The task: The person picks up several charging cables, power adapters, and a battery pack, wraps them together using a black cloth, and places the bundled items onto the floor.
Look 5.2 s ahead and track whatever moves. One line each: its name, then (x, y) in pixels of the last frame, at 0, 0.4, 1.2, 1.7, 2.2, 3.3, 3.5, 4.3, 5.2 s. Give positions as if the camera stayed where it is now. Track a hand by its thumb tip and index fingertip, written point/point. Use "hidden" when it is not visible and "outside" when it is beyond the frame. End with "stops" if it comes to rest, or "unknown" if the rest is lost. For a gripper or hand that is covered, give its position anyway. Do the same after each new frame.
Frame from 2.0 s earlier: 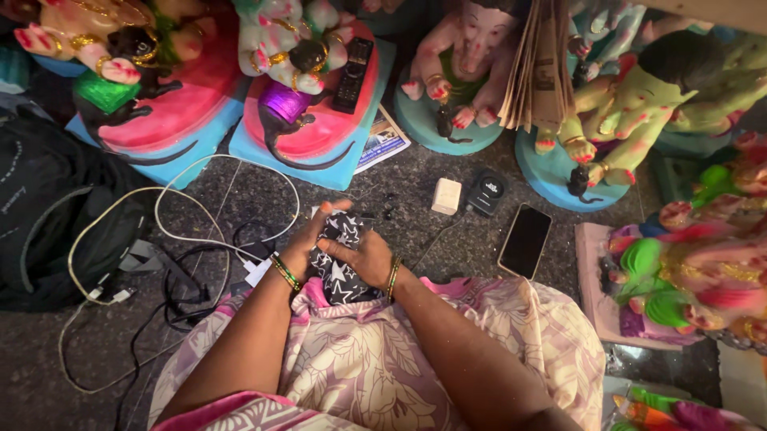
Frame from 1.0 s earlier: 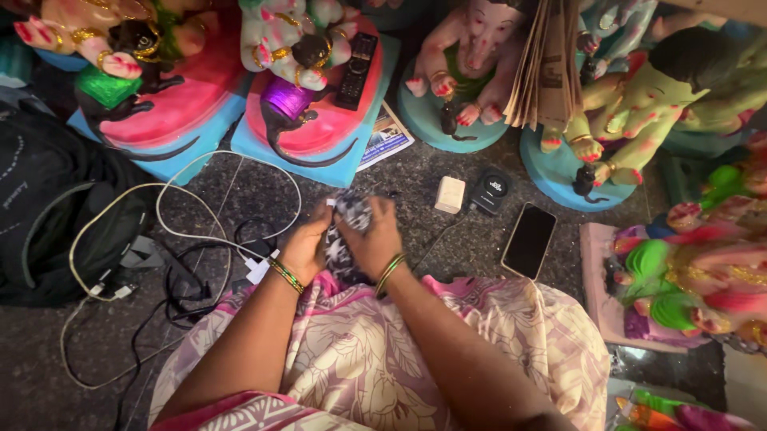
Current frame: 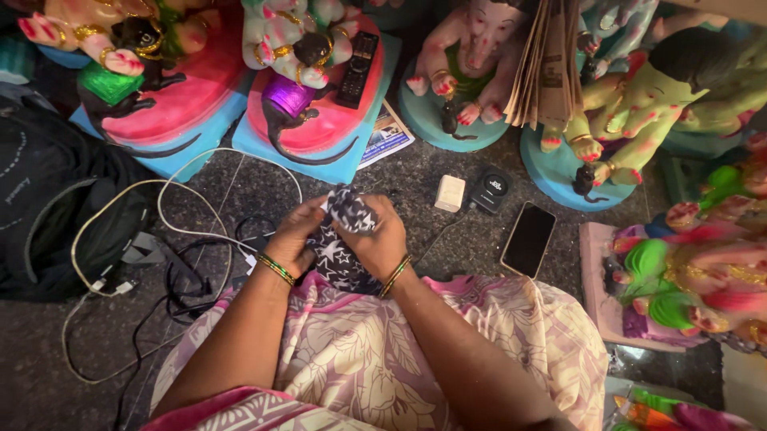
black star-patterned cloth: (345, 239) (357, 249) (361, 242) (357, 251) (363, 244) (379, 242) (376, 236) (403, 252) (355, 276)
white power adapter: (326, 207) hidden hidden hidden (360, 212) (414, 198) hidden hidden (437, 232)
white charger with long cable: (254, 263) (254, 263) (254, 263) (254, 263) (254, 263) (274, 257) (278, 261) (311, 276) (324, 264)
left hand: (322, 213)/(333, 200) (336, 233)/(343, 220) (349, 222)/(352, 201) (327, 199)/(337, 203) (350, 216)/(363, 219) (295, 259)/(239, 235) (293, 273)/(254, 233) (321, 265)/(310, 217) (317, 233)/(324, 223)
right hand: (339, 227)/(350, 206) (345, 254)/(346, 213) (354, 216)/(360, 225) (350, 218)/(347, 239) (364, 227)/(362, 237) (409, 203)/(413, 218) (404, 191)/(416, 207) (423, 201)/(419, 216) (330, 263)/(339, 243)

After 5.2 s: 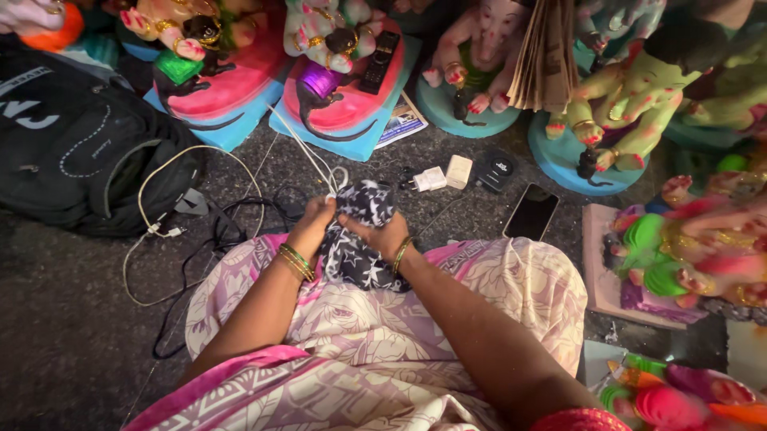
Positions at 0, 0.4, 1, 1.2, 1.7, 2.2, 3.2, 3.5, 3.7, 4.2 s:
black star-patterned cloth: (362, 237) (382, 230) (354, 228) (360, 223) (350, 238) (333, 233) (472, 228) (563, 230) (603, 250) (650, 269)
white charger with long cable: (331, 204) (337, 216) hidden hidden hidden hidden (229, 215) (214, 227) (212, 228) (204, 226)
left hand: (332, 201)/(340, 196) (324, 202)/(336, 197) (324, 198)/(338, 200) (322, 194)/(350, 202) (319, 209)/(327, 207) (326, 192)/(326, 206) (197, 191)/(214, 225) (173, 216)/(198, 242) (170, 226)/(195, 248) (162, 222)/(187, 248)
right hand: (341, 223)/(350, 210) (385, 192)/(394, 216) (338, 243)/(353, 219) (340, 222)/(357, 213) (357, 232)/(360, 224) (353, 253)/(352, 211) (457, 239)/(454, 205) (550, 244)/(555, 203) (611, 236)/(623, 207) (625, 207)/(630, 193)

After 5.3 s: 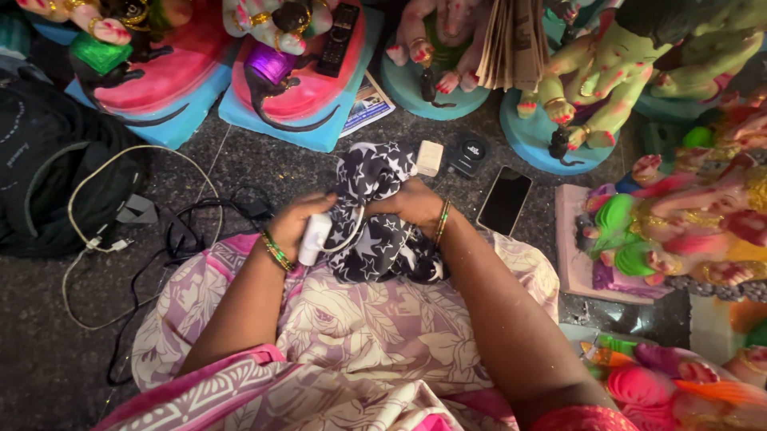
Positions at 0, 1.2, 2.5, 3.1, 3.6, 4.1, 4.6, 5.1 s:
black star-patterned cloth: (378, 215) (411, 207) (350, 228) (367, 189) (320, 238) (408, 184) (438, 181) (422, 201)
white charger with long cable: (314, 238) (231, 195) (257, 236) (212, 224) (290, 192) (400, 136) (408, 154) (415, 169)
left hand: (332, 197)/(336, 202) (216, 174)/(226, 181) (281, 196)/(281, 207) (187, 165)/(212, 188) (258, 173)/(287, 184) (296, 190)/(288, 178) (299, 208)/(296, 208) (343, 228)/(338, 212)
right hand: (369, 216)/(362, 204) (421, 210)/(439, 187) (351, 233)/(351, 209) (388, 166)/(382, 156) (302, 237)/(323, 202) (431, 156)/(429, 155) (463, 148)/(463, 152) (439, 174)/(453, 179)

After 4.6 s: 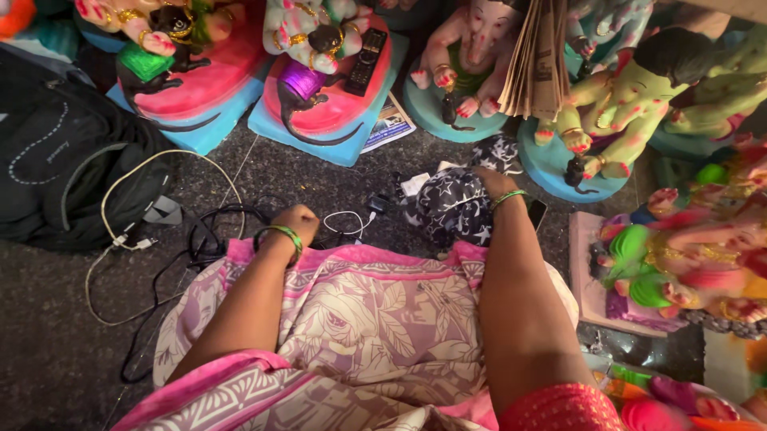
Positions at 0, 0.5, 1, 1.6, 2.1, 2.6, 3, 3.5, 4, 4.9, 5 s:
black star-patterned cloth: (453, 201) (435, 217) (419, 216) (423, 202) (420, 197) (403, 208) stops
white charger with long cable: (423, 173) (428, 188) (432, 200) hidden hidden (434, 198) stops
short white cable: (345, 221) (345, 221) (331, 213) (368, 208) (362, 213) (352, 205) (311, 219) (323, 222) (337, 225) (322, 224) (321, 224)
small black adapter: (379, 204) (379, 204) (379, 204) (379, 204) (370, 205) (366, 203) (356, 219) (351, 232) (345, 245) (375, 212) (378, 209)
left hand: (315, 220)/(311, 220) (356, 242)/(351, 226) (363, 248)/(357, 228) (355, 233)/(360, 218) (357, 227)/(352, 227) (349, 217)/(349, 217) (356, 227)/(351, 227) (349, 220)/(348, 222) (333, 248)/(327, 252) (339, 210)/(336, 218) (332, 212)/(331, 217)
right hand: (476, 170)/(475, 174) (451, 194)/(463, 200) (446, 206)/(452, 209) (448, 191)/(487, 197) (426, 212)/(448, 196) (364, 231)/(378, 235) (372, 230)/(364, 209) (355, 242)/(363, 216) (343, 263)/(341, 240) (352, 217)/(356, 208) (352, 220)/(357, 213)

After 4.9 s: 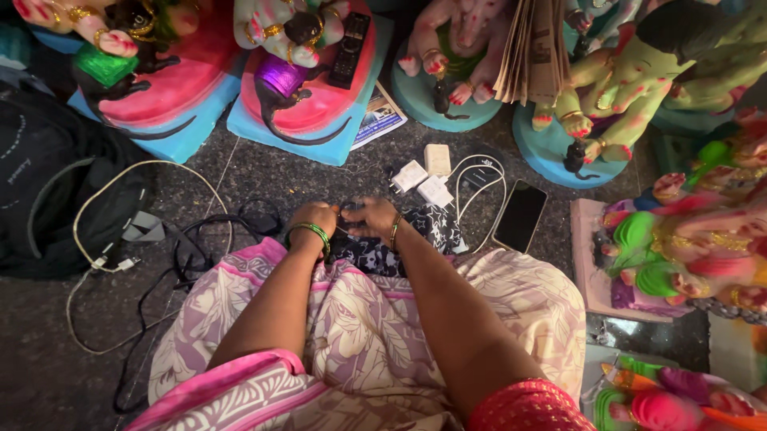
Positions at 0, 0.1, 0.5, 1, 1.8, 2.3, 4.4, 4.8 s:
black star-patterned cloth: (395, 243) (395, 243) (395, 243) (395, 243) (454, 222) (433, 221) (416, 200) (469, 197)
short white cable: (312, 228) (310, 228) (302, 228) (335, 211) (346, 186) (341, 142) (307, 108) (365, 151)
small black adapter: (369, 209) (371, 205) (382, 191) (378, 195) hidden hidden hidden hidden
left hand: (331, 206)/(329, 214) (324, 208)/(323, 212) (286, 204)/(289, 203) (340, 192)/(344, 194) (340, 153)/(341, 151) (341, 143)/(344, 137) (267, 95)/(267, 96) (277, 135)/(281, 142)
right hand: (346, 214)/(349, 203) (346, 217)/(351, 208) (375, 198)/(388, 191) (373, 205)/(380, 190) (407, 193)/(416, 179) (363, 184)/(367, 187) (372, 164)/(391, 178) (410, 149)/(405, 150)

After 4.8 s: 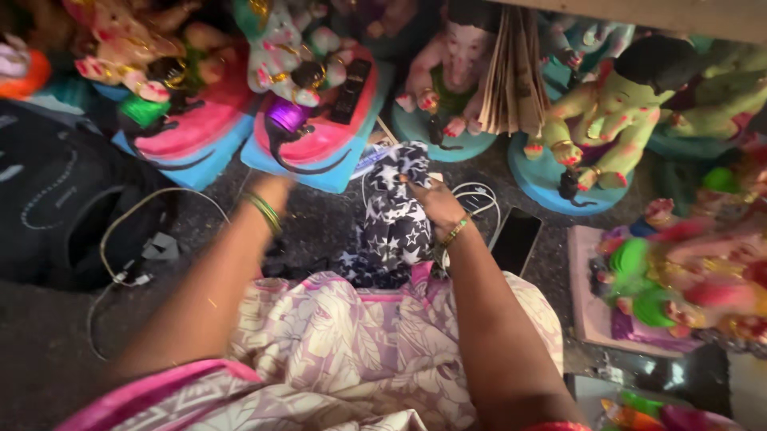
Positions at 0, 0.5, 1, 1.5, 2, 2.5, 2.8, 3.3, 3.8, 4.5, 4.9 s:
black star-patterned cloth: (393, 215) (365, 236) (363, 252) (385, 225) (370, 234) (365, 232) (366, 237) (370, 214) (353, 221) (359, 231) (375, 237)
short white cable: (364, 186) (332, 162) (297, 137) (302, 244) (336, 198) (334, 195) (328, 202) (307, 186) (307, 180) (314, 180) (312, 208)
left hand: (290, 172)/(294, 178) (343, 181)/(346, 184) (307, 163)/(313, 163) (313, 210)/(310, 213) (351, 203)/(345, 199) (351, 202)/(339, 192) (327, 186)/(315, 180) (325, 182)/(314, 181) (312, 171)/(312, 159) (296, 164)/(304, 151) (279, 164)/(292, 165)
right hand: (404, 183)/(401, 184) (358, 224)/(381, 206) (361, 243)/(364, 227) (397, 202)/(407, 184) (329, 251)/(326, 228) (347, 228)/(374, 222) (349, 240)/(386, 216) (379, 200)/(372, 190) (349, 240)/(356, 222) (338, 246)/(346, 225) (336, 294)/(336, 245)

